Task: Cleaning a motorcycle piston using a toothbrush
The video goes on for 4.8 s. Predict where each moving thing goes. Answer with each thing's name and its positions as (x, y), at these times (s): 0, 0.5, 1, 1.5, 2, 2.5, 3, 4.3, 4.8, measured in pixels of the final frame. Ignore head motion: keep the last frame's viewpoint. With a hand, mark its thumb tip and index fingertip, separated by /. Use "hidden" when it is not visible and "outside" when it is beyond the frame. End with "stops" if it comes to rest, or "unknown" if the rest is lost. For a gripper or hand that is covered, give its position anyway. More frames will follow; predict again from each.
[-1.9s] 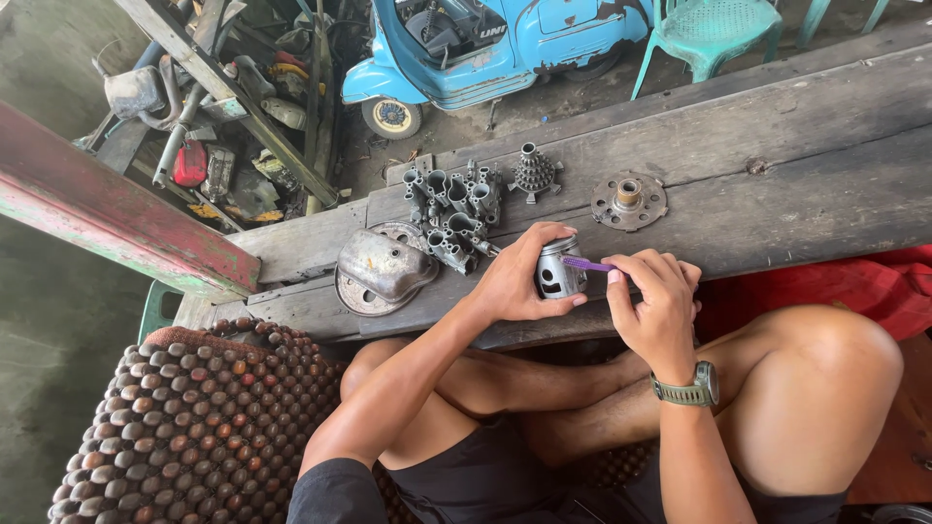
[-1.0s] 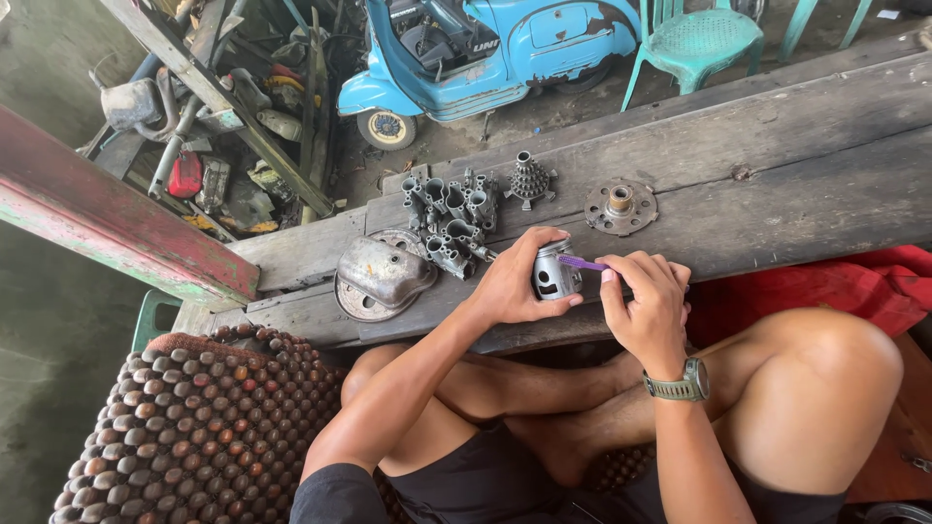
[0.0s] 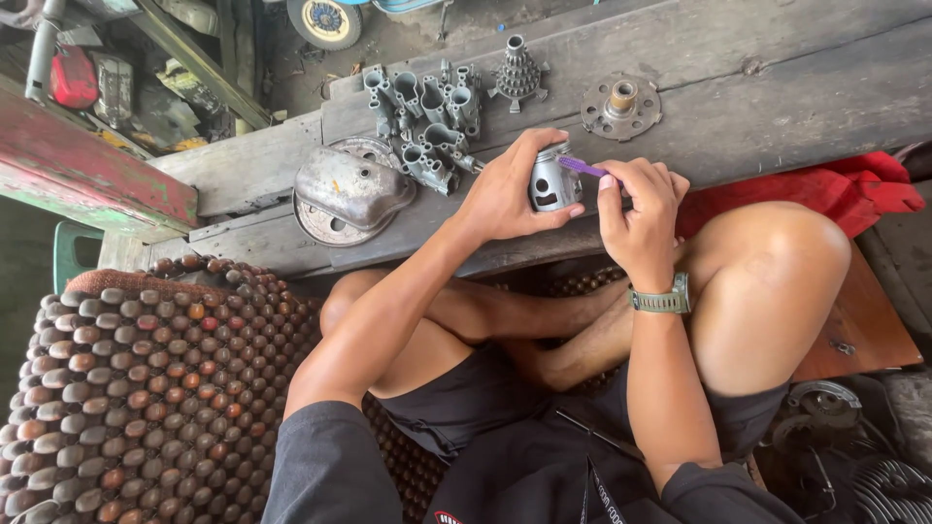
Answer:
silver motorcycle piston: (553, 179) (558, 175) (560, 174) (552, 180) (538, 194) (523, 200) (529, 155) (535, 165) (537, 159)
purple toothbrush: (588, 170) (595, 166) (597, 167) (587, 171) (573, 181) (558, 222) (559, 133) (572, 138) (559, 133)
left hand: (577, 214)/(562, 136) (580, 209)/(568, 131) (579, 207)/(565, 133) (572, 212)/(558, 138) (555, 229)/(550, 150) (544, 248)/(534, 148) (550, 201)/(531, 99) (559, 209)/(533, 114) (567, 190)/(526, 115)
right hand: (604, 175)/(591, 168) (610, 168)/(598, 161) (614, 169)/(600, 163) (602, 177)/(589, 169) (592, 192)/(582, 183) (588, 234)/(578, 210) (590, 128)/(572, 107) (614, 141)/(590, 120) (596, 138)/(577, 122)

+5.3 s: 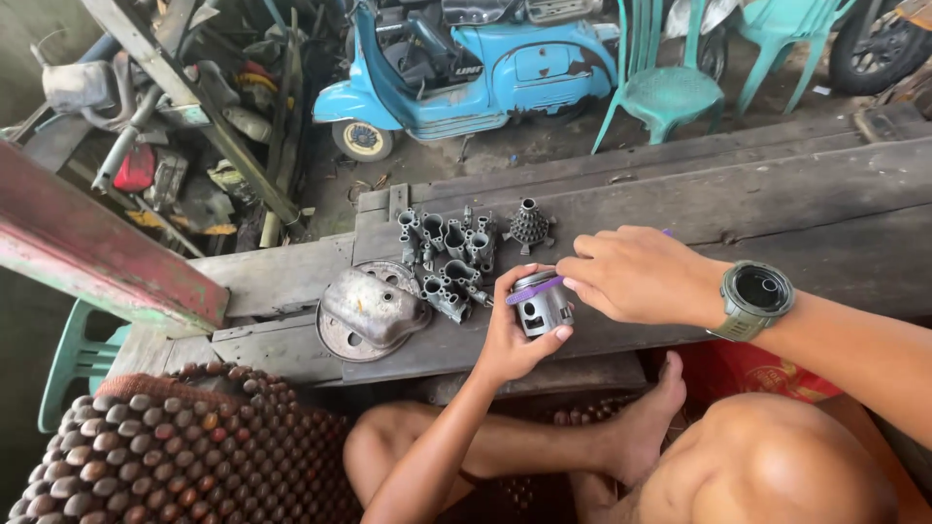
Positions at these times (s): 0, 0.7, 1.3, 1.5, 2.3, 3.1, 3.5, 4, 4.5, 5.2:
purple toothbrush: (543, 287) (595, 299) (584, 296) (588, 300) (587, 302) (587, 305) (587, 298) (586, 302) (585, 297) (587, 288)
left hand: (570, 330)/(535, 270) (586, 336)/(546, 270) (587, 332)/(548, 269) (589, 333)/(548, 270) (589, 337)/(549, 272) (582, 335)/(546, 268) (579, 331)/(536, 263) (580, 334)/(533, 264) (582, 335)/(540, 263) (589, 329)/(545, 264)
right hand: (575, 282)/(586, 276) (623, 294)/(629, 299) (606, 291)/(601, 289) (609, 294)/(605, 295) (607, 297)/(591, 289) (609, 301)/(589, 287) (610, 298)/(590, 287) (607, 299)/(592, 289) (608, 296)/(593, 279) (605, 279)/(589, 267)

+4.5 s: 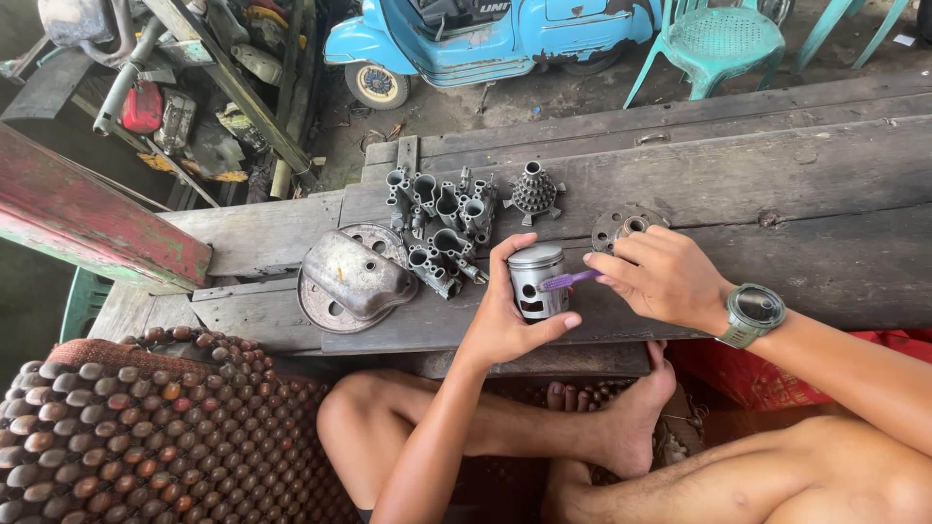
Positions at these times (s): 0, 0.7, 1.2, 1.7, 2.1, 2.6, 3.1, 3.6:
purple toothbrush: (577, 277) (580, 266) (576, 281) (596, 255) (600, 258) (598, 261) (592, 271) (596, 256)
left hand: (570, 319)/(529, 236) (579, 312)/(535, 236) (576, 319)/(535, 241) (570, 315)/(531, 236) (569, 316)/(528, 234) (572, 316)/(532, 234) (573, 318)/(536, 239) (567, 312)/(510, 237)
right hand: (603, 276)/(589, 256) (602, 257)/(584, 242) (600, 274)/(585, 259) (634, 263)/(609, 248) (636, 263)/(616, 236) (646, 261)/(626, 244) (640, 269)/(627, 253) (643, 255)/(643, 252)

